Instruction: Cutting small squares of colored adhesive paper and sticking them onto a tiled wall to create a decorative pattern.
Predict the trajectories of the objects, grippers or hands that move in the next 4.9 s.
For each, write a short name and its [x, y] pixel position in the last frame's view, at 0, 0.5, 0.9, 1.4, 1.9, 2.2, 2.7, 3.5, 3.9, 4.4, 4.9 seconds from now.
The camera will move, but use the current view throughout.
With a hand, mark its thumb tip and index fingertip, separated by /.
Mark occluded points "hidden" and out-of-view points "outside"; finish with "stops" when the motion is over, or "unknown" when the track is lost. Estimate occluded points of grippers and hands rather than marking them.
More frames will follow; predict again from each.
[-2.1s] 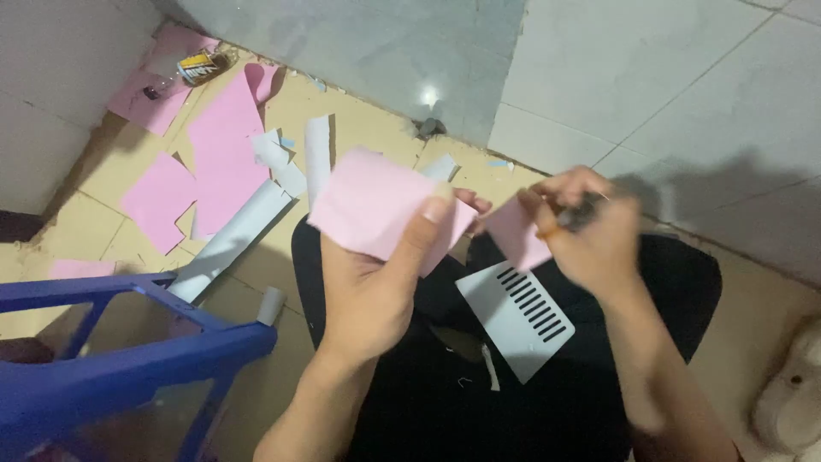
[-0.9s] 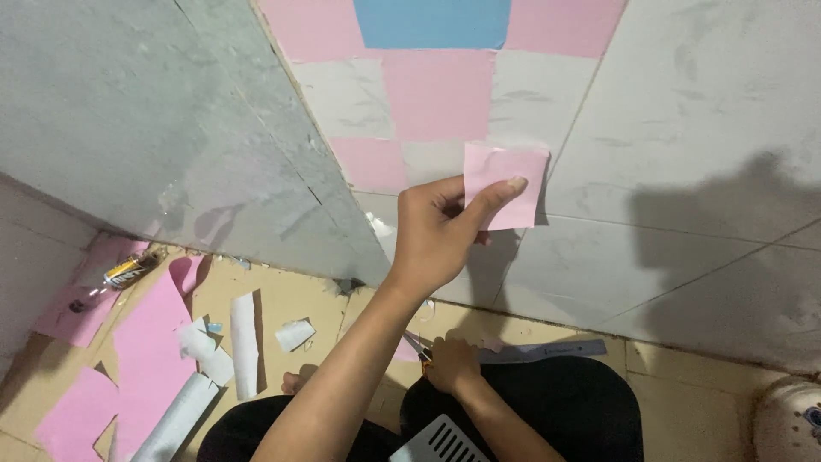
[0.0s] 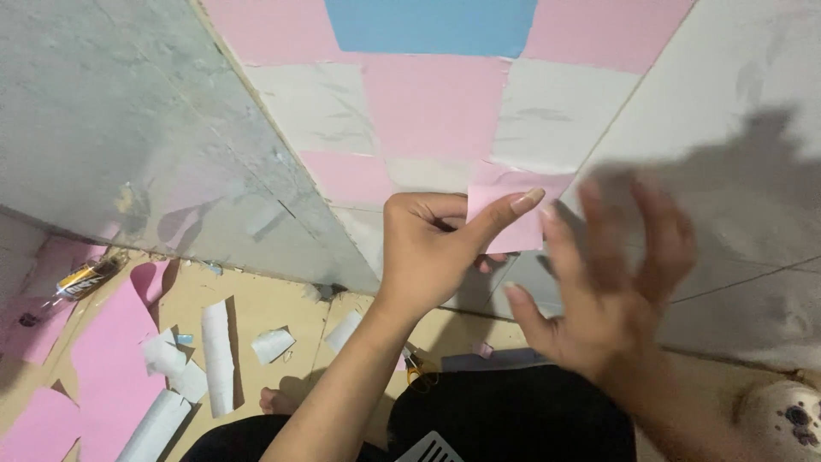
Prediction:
pink adhesive paper square: [513, 205] [509, 197] [516, 188] [528, 180] [535, 207] [475, 361] outside outside outside outside outside
left hand: [521, 203]/[501, 251] [515, 234]/[512, 223] [459, 284]/[463, 287] [392, 399]/[380, 391] [403, 416]/[395, 409] [362, 389]/[374, 385] outside outside outside outside outside
right hand: [507, 273]/[544, 206] [491, 254]/[530, 164] [509, 227]/[541, 167] [537, 182]/[561, 156] [519, 189]/[589, 179] [485, 365]/[486, 386] outside outside outside outside outside

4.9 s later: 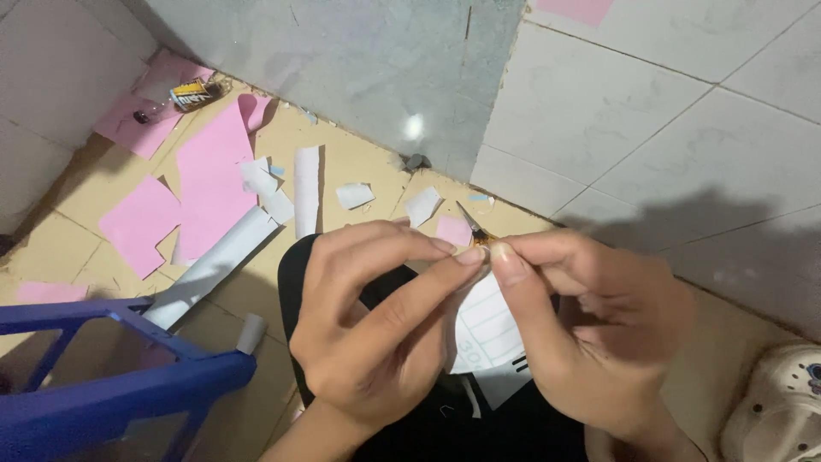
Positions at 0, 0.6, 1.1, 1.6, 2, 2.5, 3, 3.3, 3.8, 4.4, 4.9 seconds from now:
pink adhesive paper square: [485, 323] [489, 330] [489, 332] [492, 334] [495, 337] [507, 346] [497, 343] [497, 345] [499, 345] [499, 345] [494, 337]
left hand: [476, 276]/[473, 258] [476, 289]/[483, 273] [478, 285]/[486, 273] [480, 287]/[488, 271] [475, 288]/[490, 279] [490, 299]/[497, 290] [490, 285]/[486, 277] [488, 283]/[484, 279] [480, 290]/[482, 281] [472, 296]/[491, 288] [471, 284]/[474, 284]
right hand: [503, 260]/[502, 255] [507, 274]/[511, 268] [508, 278]/[511, 269] [509, 275]/[512, 270] [511, 277]/[507, 277] [518, 291]/[520, 283] [511, 286]/[520, 279] [507, 284]/[516, 281] [509, 282]/[522, 270] [510, 296]/[506, 289] [513, 284]/[516, 276]

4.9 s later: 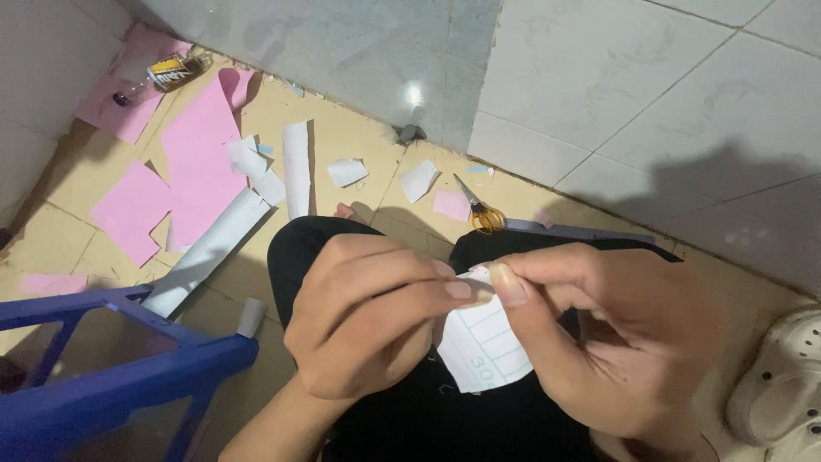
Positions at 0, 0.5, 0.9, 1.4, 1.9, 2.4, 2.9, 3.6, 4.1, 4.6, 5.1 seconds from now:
pink adhesive paper square: [484, 341] [482, 348] [483, 346] [476, 356] [480, 374] [480, 344] [467, 350] [459, 309] [474, 230] [490, 215] [503, 200]
white backing paper square: hidden hidden hidden hidden hidden hidden hidden hidden [467, 263] [471, 244] [477, 235]
left hand: [458, 281]/[459, 284] [476, 286]/[465, 285] [473, 281]/[453, 286] [460, 283]/[424, 286] [470, 305]/[454, 301] [467, 279]/[446, 277] [460, 288]/[446, 284] [467, 245]/[451, 245] [469, 246]/[443, 237] [466, 256]/[437, 246] [464, 256]/[437, 249]
right hand: [505, 280]/[508, 272] [497, 287]/[504, 270] [492, 292]/[499, 271] [473, 303]/[465, 293] [500, 298]/[487, 313] [479, 299]/[475, 308] [485, 310]/[467, 302] [480, 262]/[468, 269] [497, 215]/[480, 216] [524, 187]/[502, 192] [545, 165]/[518, 166]

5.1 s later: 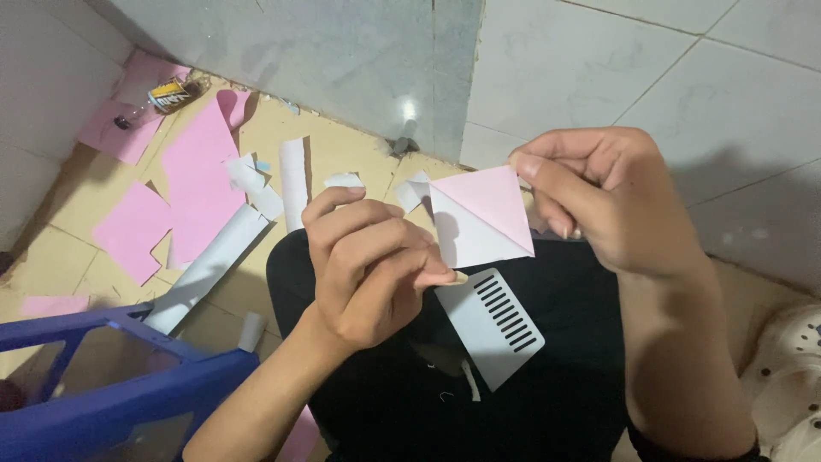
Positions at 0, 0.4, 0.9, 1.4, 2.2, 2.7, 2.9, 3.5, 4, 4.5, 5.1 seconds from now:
pink adhesive paper square: [490, 205] [507, 184] [511, 185] [515, 176] [610, 196] [563, 249] [556, 244] [580, 283] [566, 221] [703, 50] outside
white backing paper square: [468, 240] [473, 235] [469, 242] [452, 238] [310, 115] [288, 126] stops
left hand: [455, 258]/[430, 253] [452, 259]/[428, 254] [439, 257]/[412, 253] [401, 252]/[385, 258] [265, 120]/[266, 112] [544, 324]/[520, 281] [542, 296]/[531, 272] [605, 317]/[607, 303] [563, 228]/[566, 224] [672, 41]/[679, 46] outside
right hand: [528, 173]/[504, 175] [539, 139]/[516, 146] [543, 146]/[519, 147] [553, 140]/[532, 137] [670, 185]/[661, 191] [609, 243]/[595, 244] [617, 240]/[596, 236] [629, 272]/[605, 268] [638, 265]/[600, 231] [699, 90]/[728, 57] outside

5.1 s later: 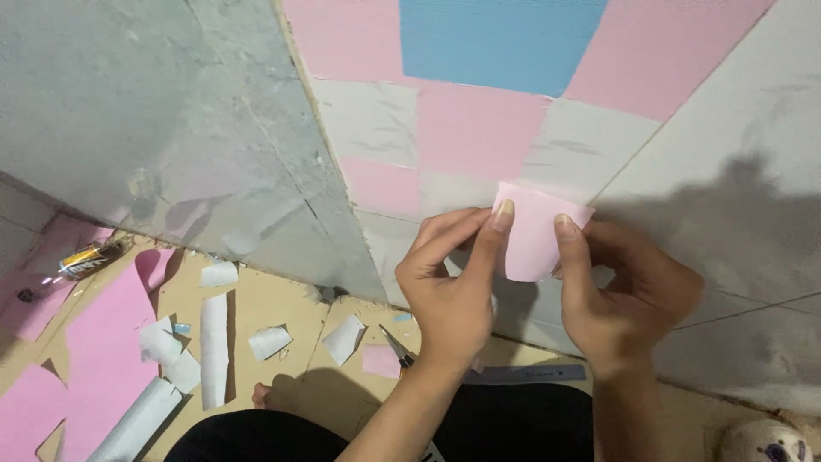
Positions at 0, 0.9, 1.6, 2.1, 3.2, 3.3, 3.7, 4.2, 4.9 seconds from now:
left hand: [503, 222]/[502, 211] [513, 222]/[510, 212] [514, 220]/[511, 211] [514, 219]/[511, 210] [520, 203]/[513, 215] [521, 204]/[514, 218] [493, 215]/[503, 212] [507, 226]/[508, 215] [528, 232]/[510, 217]
right hand: [569, 226]/[576, 231] [578, 218]/[582, 226] [573, 210]/[581, 224] [577, 208]/[582, 227] [576, 211]/[573, 232] [577, 215]/[573, 233] [572, 213]/[572, 231] [579, 203]/[581, 228] [578, 197]/[598, 246]

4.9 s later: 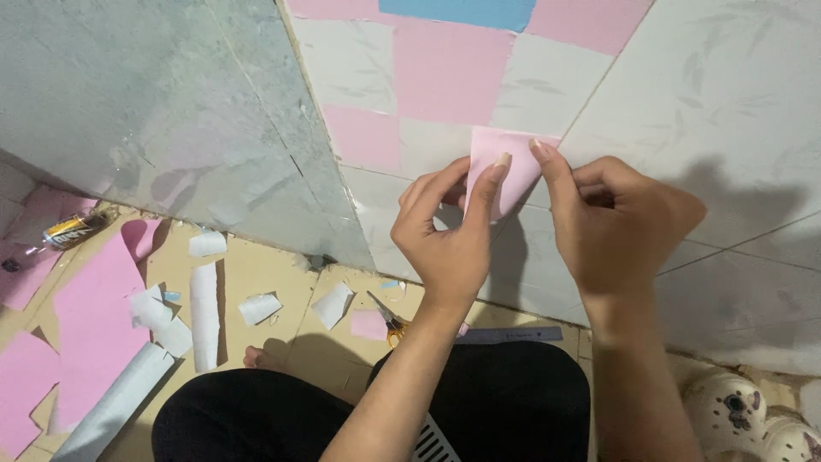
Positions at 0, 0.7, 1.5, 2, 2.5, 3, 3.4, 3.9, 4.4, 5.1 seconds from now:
pink adhesive paper square: [509, 167] [504, 164] [509, 164] [511, 165] [509, 163] [508, 162] [508, 162] [509, 158] [497, 155] [502, 153]
left hand: [496, 175]/[480, 161] [513, 184]/[477, 156] [513, 180]/[486, 153] [525, 185]/[490, 155] [520, 186]/[484, 155] [522, 184]/[483, 156] [517, 183]/[483, 157] [513, 181]/[482, 153] [516, 182]/[482, 152] [498, 189]/[471, 152]
right hand: [546, 142]/[563, 189] [527, 213]/[530, 225] [535, 217]/[516, 201] [530, 210]/[524, 205] [530, 207]/[525, 211] [527, 203]/[524, 205] [527, 204]/[523, 212] [492, 215]/[543, 178] [512, 205]/[525, 146] [502, 184]/[507, 163]

